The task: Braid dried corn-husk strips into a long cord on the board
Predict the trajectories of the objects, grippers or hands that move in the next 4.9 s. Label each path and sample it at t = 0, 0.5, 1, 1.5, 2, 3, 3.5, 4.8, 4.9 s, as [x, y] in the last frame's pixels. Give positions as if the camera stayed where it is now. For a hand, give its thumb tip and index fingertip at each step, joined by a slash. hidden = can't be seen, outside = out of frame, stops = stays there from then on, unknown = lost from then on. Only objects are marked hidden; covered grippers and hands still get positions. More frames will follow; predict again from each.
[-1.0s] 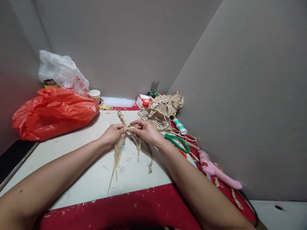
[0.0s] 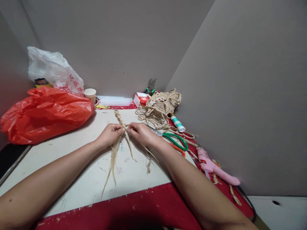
right hand: [129, 130]/[129, 133] [127, 133]/[128, 139] [124, 136]/[126, 134] [120, 141]/[121, 139] [122, 126]/[121, 131] [122, 129]/[125, 134] [124, 131]/[130, 134] [125, 131]/[126, 134] [126, 131]/[127, 135]

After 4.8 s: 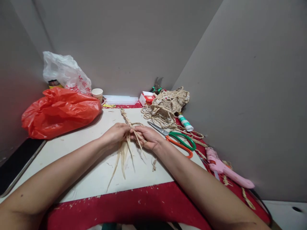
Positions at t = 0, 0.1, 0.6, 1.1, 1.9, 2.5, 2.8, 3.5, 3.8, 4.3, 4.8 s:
wide dried corn-husk strip: hidden hidden hidden hidden hidden [139, 175] [140, 163] stops
right hand: [131, 129]/[132, 132] [131, 129]/[133, 132] [131, 130]/[133, 135] [133, 130]/[136, 135] [126, 144]/[132, 145] [120, 149]/[127, 149] [131, 149]/[132, 151] [137, 133]/[135, 129] [140, 131]/[138, 133] [134, 132]/[132, 134] [133, 131]/[135, 134]

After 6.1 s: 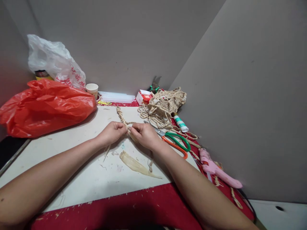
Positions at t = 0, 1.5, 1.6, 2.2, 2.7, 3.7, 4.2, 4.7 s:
left hand: [129, 129]/[125, 134] [130, 127]/[127, 133] [131, 128]/[127, 134] [126, 132]/[128, 137] [126, 137]/[128, 142] [126, 134]/[127, 138] [126, 134]/[125, 140] [126, 135]/[123, 140]
right hand: [131, 129]/[134, 136] [130, 123]/[129, 126] [126, 126]/[127, 137] [126, 129]/[130, 136] [125, 132]/[134, 137] [127, 134]/[127, 138] [126, 136]/[127, 142] [128, 136]/[131, 141]

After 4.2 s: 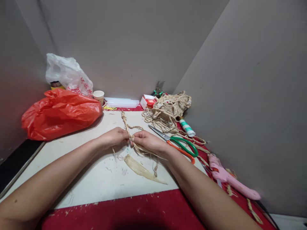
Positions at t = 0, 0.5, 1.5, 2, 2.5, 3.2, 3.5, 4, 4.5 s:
left hand: [130, 137]/[130, 144] [130, 139]/[128, 143] [133, 137]/[129, 141] [134, 137]/[131, 141] [133, 140]/[129, 142] [125, 141]/[122, 144] [125, 148]/[124, 144] [122, 142]/[121, 144] [128, 141]/[130, 146]
right hand: [131, 140]/[132, 146] [132, 139]/[136, 144] [127, 150]/[128, 153] [136, 126]/[137, 132] [126, 137]/[136, 143] unknown

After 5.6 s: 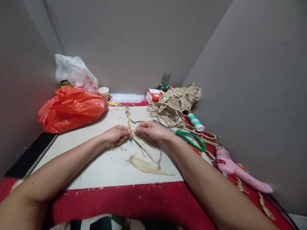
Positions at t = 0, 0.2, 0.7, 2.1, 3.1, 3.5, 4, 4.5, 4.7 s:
wide dried corn-husk strip: [147, 167] [147, 167] [147, 167] [126, 163] [128, 159] [152, 153] [148, 131] [138, 132] [139, 132]
right hand: [135, 130]/[138, 134] [137, 128]/[140, 132] [144, 119]/[142, 118] [130, 143]/[131, 147] [166, 137]/[167, 136] [124, 152]/[126, 155] [145, 127]/[146, 129] [141, 130]/[144, 139] [143, 131]/[142, 135]

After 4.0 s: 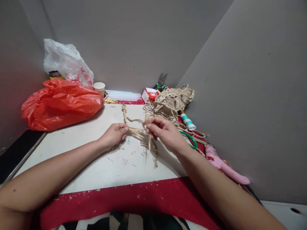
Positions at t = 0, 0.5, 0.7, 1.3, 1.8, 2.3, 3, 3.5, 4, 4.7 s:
wide dried corn-husk strip: [148, 129] [137, 131] [138, 130] [136, 132] hidden hidden hidden hidden hidden hidden
left hand: [130, 128]/[131, 133] [131, 129]/[129, 133] [131, 129]/[129, 133] [131, 129]/[129, 133] [131, 129]/[127, 134] [131, 129]/[126, 135] [132, 132]/[128, 138] [130, 134]/[128, 141] [132, 132]/[126, 140] [134, 128]/[128, 137]
right hand: [146, 125]/[145, 127] [141, 129]/[143, 137] [142, 129]/[140, 133] [140, 130]/[138, 133] [137, 129]/[136, 130] [134, 131]/[131, 131] [136, 131]/[138, 136] [132, 137]/[132, 142] [130, 137]/[129, 142] [128, 129]/[132, 138]

